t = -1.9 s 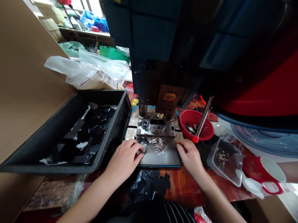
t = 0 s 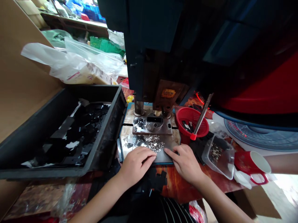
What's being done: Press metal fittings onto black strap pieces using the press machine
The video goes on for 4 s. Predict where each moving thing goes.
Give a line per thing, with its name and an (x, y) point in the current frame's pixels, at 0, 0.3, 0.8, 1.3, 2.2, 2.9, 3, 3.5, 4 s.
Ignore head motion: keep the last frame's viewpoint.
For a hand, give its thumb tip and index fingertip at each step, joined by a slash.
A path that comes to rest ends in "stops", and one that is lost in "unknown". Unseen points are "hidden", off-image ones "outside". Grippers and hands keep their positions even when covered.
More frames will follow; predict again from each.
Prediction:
black strap piece: (154, 120) (154, 120) (154, 120) (154, 120) (152, 118) (154, 120) (154, 120) (154, 120) (186, 118)
left hand: (153, 157)/(157, 157) (147, 151)/(152, 146) (145, 141)/(145, 137) (144, 123)/(144, 121) (149, 118)/(150, 116) (137, 133)/(138, 129) (134, 141)/(136, 137) (127, 177)/(131, 174) (136, 191)/(137, 180)
right hand: (174, 156)/(166, 150) (171, 161)/(166, 152) (166, 140)/(165, 141) (155, 123)/(154, 121) (157, 125)/(154, 120) (197, 138)/(183, 136) (194, 139)/(183, 138) (174, 126)/(171, 126) (188, 119)/(188, 121)

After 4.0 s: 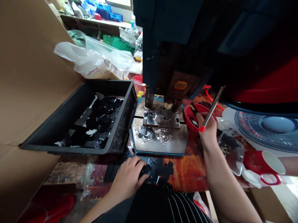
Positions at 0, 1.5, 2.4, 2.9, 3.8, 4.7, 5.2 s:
black strap piece: (146, 169) (147, 142) (154, 131) (158, 133) (163, 110) stops
left hand: (145, 174)/(146, 166) (140, 137)/(143, 133) (155, 138)/(153, 126) (155, 138)/(154, 126) (159, 111)/(163, 108) (153, 153)/(157, 141) (149, 150)/(156, 147)
right hand: (197, 113)/(196, 116) (167, 114)/(165, 114) (161, 136)/(153, 133) (164, 133)/(158, 131) (167, 111)/(166, 110) (179, 144)/(175, 139) (176, 155)/(172, 153)

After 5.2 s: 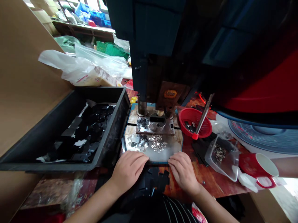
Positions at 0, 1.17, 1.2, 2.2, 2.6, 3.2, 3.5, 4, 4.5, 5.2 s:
left hand: (143, 161)/(150, 157) (149, 138)/(151, 135) (149, 137)/(151, 134) (152, 118)/(153, 115) (147, 117)/(148, 113) (134, 150)/(138, 146) (136, 186)/(141, 175) (138, 186)/(144, 169) (135, 186)/(143, 175) (133, 182)/(140, 177)
right hand: (172, 165)/(168, 162) (158, 121)/(157, 120) (158, 122)/(157, 120) (159, 127)/(158, 120) (176, 127)/(172, 125) (197, 137)/(182, 138) (164, 121)/(165, 119) (192, 128)/(194, 128) (161, 156)/(160, 156) (158, 125)/(157, 121)

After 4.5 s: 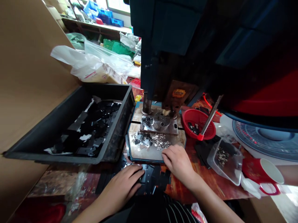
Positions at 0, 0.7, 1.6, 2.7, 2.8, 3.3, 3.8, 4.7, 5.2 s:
black strap piece: hidden (140, 176) (152, 148) (161, 127) (162, 119) stops
left hand: (137, 183)/(145, 172) (135, 179)/(142, 173) (152, 150)/(151, 148) (157, 127)/(158, 125) (158, 120)/(159, 118) (157, 117)/(161, 113) (152, 123)/(154, 120) (147, 147)/(151, 144) (147, 130)/(149, 127)
right hand: (164, 154)/(162, 155) (163, 123)/(162, 119) (163, 150)/(158, 149) (167, 129)/(164, 126) (167, 122)/(165, 120) (165, 118)/(164, 116) (174, 127)/(172, 126) (174, 145)/(171, 145) (162, 119)/(161, 119)

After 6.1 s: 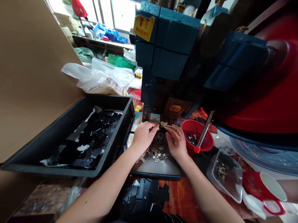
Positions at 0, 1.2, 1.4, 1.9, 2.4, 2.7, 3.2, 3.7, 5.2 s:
left hand: (157, 126)/(159, 126) (158, 126)/(159, 126) (158, 126)/(160, 127) (157, 127)/(159, 125) (146, 135)/(148, 131) (137, 160)/(141, 155) (133, 197)/(138, 186) (138, 193)/(141, 192) (141, 159)/(142, 152)
right hand: (168, 134)/(164, 128) (166, 137)/(164, 129) (164, 137)/(162, 130) (160, 137)/(160, 130) (202, 153)/(188, 148) (197, 150)/(186, 147) (165, 131)/(167, 130) (172, 131)/(172, 128) (162, 128)/(161, 128)

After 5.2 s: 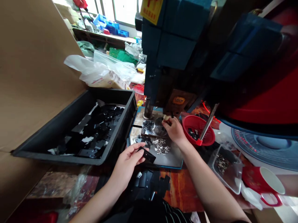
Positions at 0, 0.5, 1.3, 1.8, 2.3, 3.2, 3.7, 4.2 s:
black strap piece: (148, 155) (151, 151) (147, 148) (158, 134) (161, 121) (162, 123) stops
left hand: (143, 150)/(144, 144) (145, 148)/(146, 139) (158, 154)/(157, 153) (156, 136)/(155, 131) (158, 121)/(159, 118) (141, 168)/(150, 164) (147, 148)/(149, 143) (150, 135)/(152, 133)
right hand: (163, 121)/(163, 122) (168, 129)/(165, 128) (153, 153)/(149, 150) (162, 135)/(160, 134) (165, 122)/(164, 119) (175, 162)/(172, 152) (175, 146)/(172, 146) (163, 125)/(161, 122)

